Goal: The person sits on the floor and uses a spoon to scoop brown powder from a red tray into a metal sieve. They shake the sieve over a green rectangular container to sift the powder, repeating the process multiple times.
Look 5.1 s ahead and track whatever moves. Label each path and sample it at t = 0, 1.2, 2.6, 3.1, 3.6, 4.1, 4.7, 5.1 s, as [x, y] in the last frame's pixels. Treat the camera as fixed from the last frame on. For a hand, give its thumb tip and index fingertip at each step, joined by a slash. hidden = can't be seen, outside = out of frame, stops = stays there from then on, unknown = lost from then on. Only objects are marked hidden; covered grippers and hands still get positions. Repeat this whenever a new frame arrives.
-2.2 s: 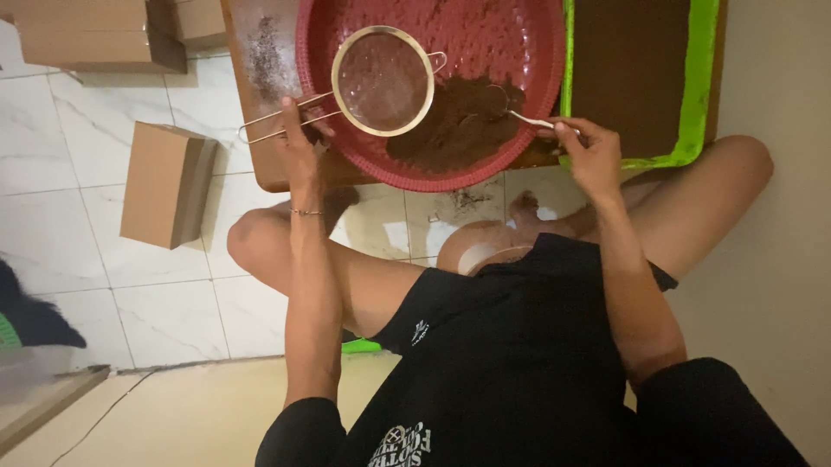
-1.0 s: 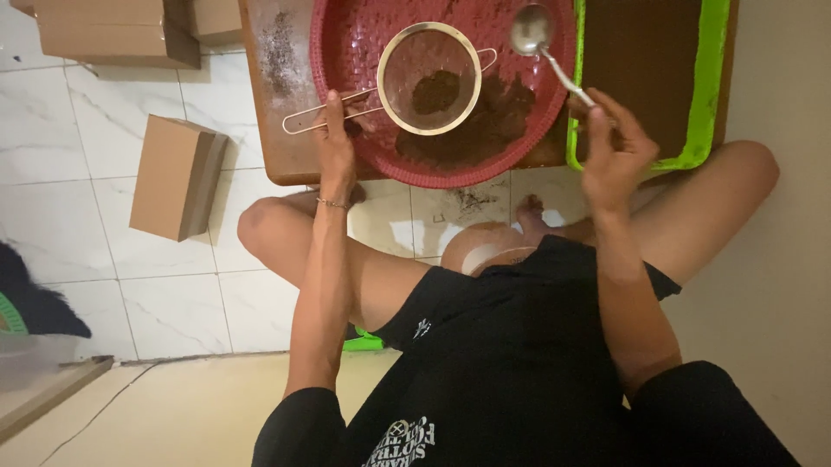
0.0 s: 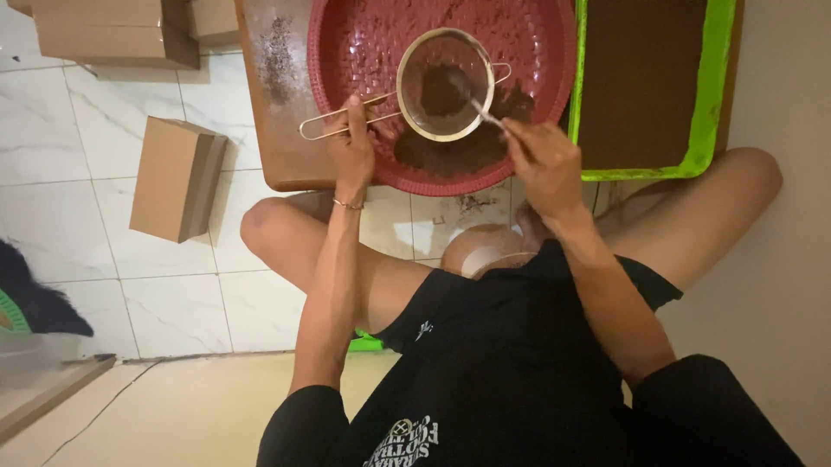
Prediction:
round metal sieve with wire handle: [444, 86] [430, 77] [439, 77] [428, 74] [455, 49] [459, 57] [478, 50] [484, 46]
metal spoon: [482, 110] [543, 90] [466, 110] [569, 107] [550, 132] [552, 125] [585, 99] [567, 138]
left hand: [353, 99]/[388, 113] [337, 102]/[377, 120] [345, 108]/[392, 139] [328, 106]/[377, 137] [351, 81]/[381, 81] [365, 92]/[391, 80] [379, 67]/[405, 71] [382, 53]/[404, 53]
right hand: [509, 134]/[504, 124] [580, 136]/[576, 119] [514, 146]/[502, 134] [586, 139]/[587, 126] [552, 178]/[567, 139] [527, 146]/[553, 121] [594, 109]/[596, 107] [574, 147]/[566, 136]

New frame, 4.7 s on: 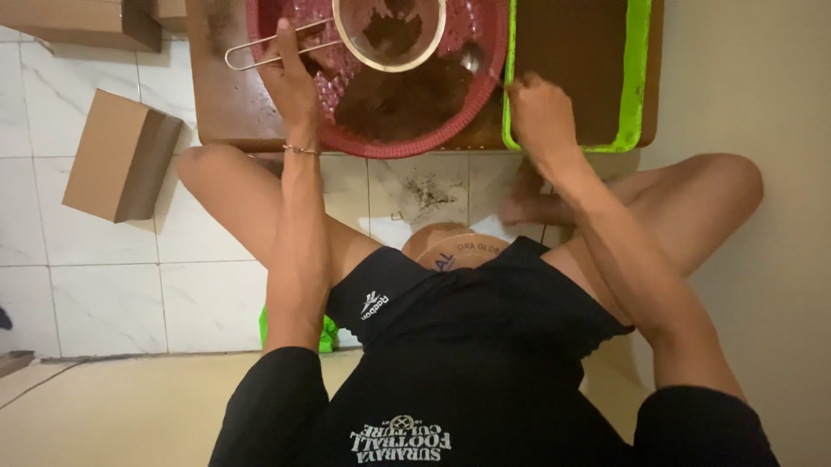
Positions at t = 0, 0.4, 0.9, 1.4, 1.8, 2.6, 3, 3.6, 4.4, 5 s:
round metal sieve with wire handle: [388, 21] [392, 16] [388, 23] [394, 32] [374, 26] [486, 60] [528, 45] [545, 34] [547, 36] [553, 11]
metal spoon: [492, 74] [470, 106] [491, 56] [436, 31] [490, 70] [472, 97] stops
left hand: [282, 26]/[318, 39] [281, 9]/[313, 18] [292, 21]/[326, 38] [290, 24]/[322, 43] [273, 47]/[309, 47] [382, 89]/[422, 114] [420, 41]/[454, 77] [435, 22]/[464, 41] [434, 6]/[462, 28] outside/[464, 18]
right hand: [515, 95]/[518, 94] [492, 128]/[487, 119] [515, 96]/[514, 87] [472, 72]/[473, 58] [514, 111]/[514, 103] [505, 200]/[501, 184] [565, 149]/[562, 129] [601, 51]/outside [614, 37]/outside [626, 25]/outside

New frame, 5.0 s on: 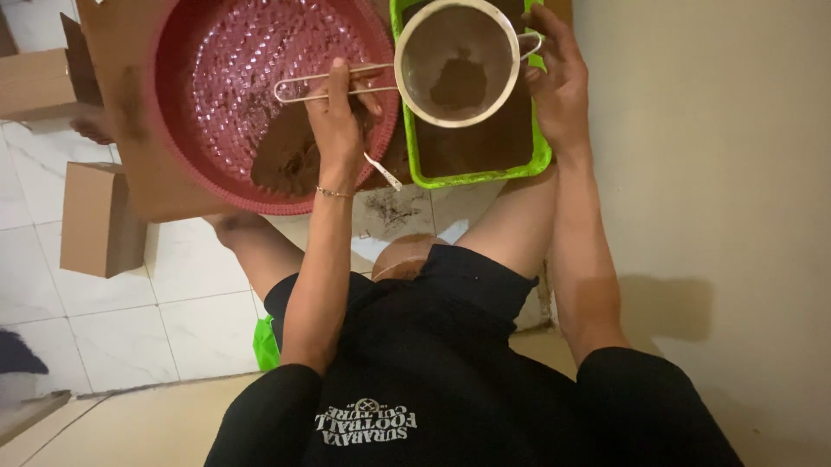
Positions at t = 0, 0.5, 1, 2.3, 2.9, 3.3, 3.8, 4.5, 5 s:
round metal sieve with wire handle: [456, 62] [465, 68] [495, 66] outside outside [487, 5] outside outside [471, 6]
left hand: [339, 64]/[372, 85] [342, 59]/[378, 78] [377, 52]/[413, 67] outside/[415, 0] outside outside/[405, 4] outside/[405, 19] outside/[385, 14] [354, 1]/[380, 29]
right hand: [524, 71]/[534, 13] [535, 70]/[537, 11] [573, 79]/[577, 22] outside outside outside outside outside outside

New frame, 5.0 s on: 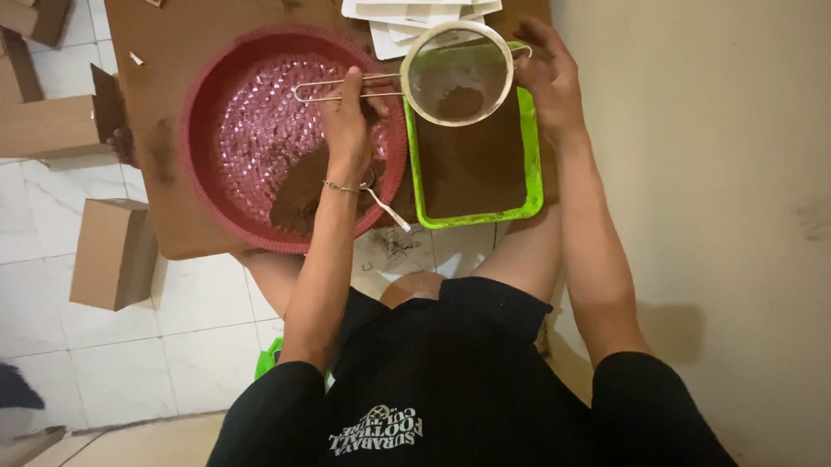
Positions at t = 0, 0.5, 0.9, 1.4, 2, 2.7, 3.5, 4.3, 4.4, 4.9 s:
round metal sieve with wire handle: [456, 74] [454, 78] [444, 64] [455, 84] [455, 88] [452, 95] [444, 119] [470, 137] [466, 117] [482, 118]
left hand: [353, 71]/[376, 93] [349, 73]/[372, 91] [344, 66]/[371, 80] [347, 66]/[370, 89] [349, 70]/[375, 83] [348, 82]/[377, 98] [341, 105]/[369, 117] [368, 109]/[389, 129] [368, 104]/[387, 127] [385, 102]/[412, 115]
right hand: [513, 63]/[522, 25] [512, 73]/[518, 28] [514, 83]/[511, 32] [515, 91]/[518, 34] [513, 95]/[519, 43] [506, 116]/[521, 55] [500, 143]/[510, 76] [526, 150]/[533, 83] [525, 157]/[539, 84] [530, 142]/[553, 85]

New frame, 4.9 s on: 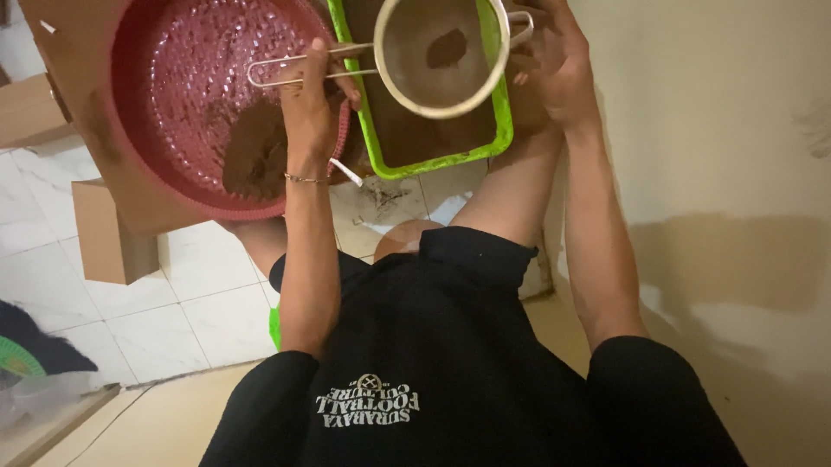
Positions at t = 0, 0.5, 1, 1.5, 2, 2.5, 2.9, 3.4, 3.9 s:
round metal sieve with wire handle: [440, 51] [452, 68] [465, 63] [462, 65] [461, 62] [454, 32] [460, 46] [453, 34] [453, 19]
left hand: [318, 47]/[358, 59] [330, 45]/[364, 61] [338, 41]/[372, 60] [342, 43]/[367, 68] [342, 38]/[374, 56] [336, 26]/[369, 37] [342, 19]/[376, 34] [339, 10]/[370, 32] [334, 7]/[365, 26]
right hand: [504, 73]/outside [508, 79]/[532, 0] [512, 82]/outside [517, 67]/outside [519, 71]/outside [517, 70]/outside [523, 56]/outside [528, 45]/outside [527, 27]/outside

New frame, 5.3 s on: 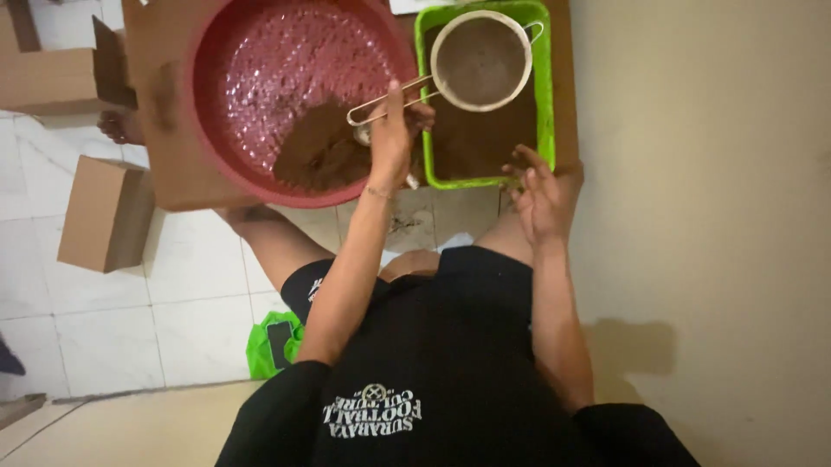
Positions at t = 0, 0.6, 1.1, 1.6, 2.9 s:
round metal sieve with wire handle: [480, 61] [336, 115] [275, 118] [277, 121] [281, 124]
left hand: [388, 82]/[424, 105] [263, 164]/[285, 172] [212, 178]/[246, 178] [242, 186]/[223, 188] [230, 182]/[276, 176]
right hand: [529, 172]/[524, 148] [435, 219]/[433, 211] [418, 220]/[421, 210] [417, 214]/[421, 202] [413, 200]/[424, 187]

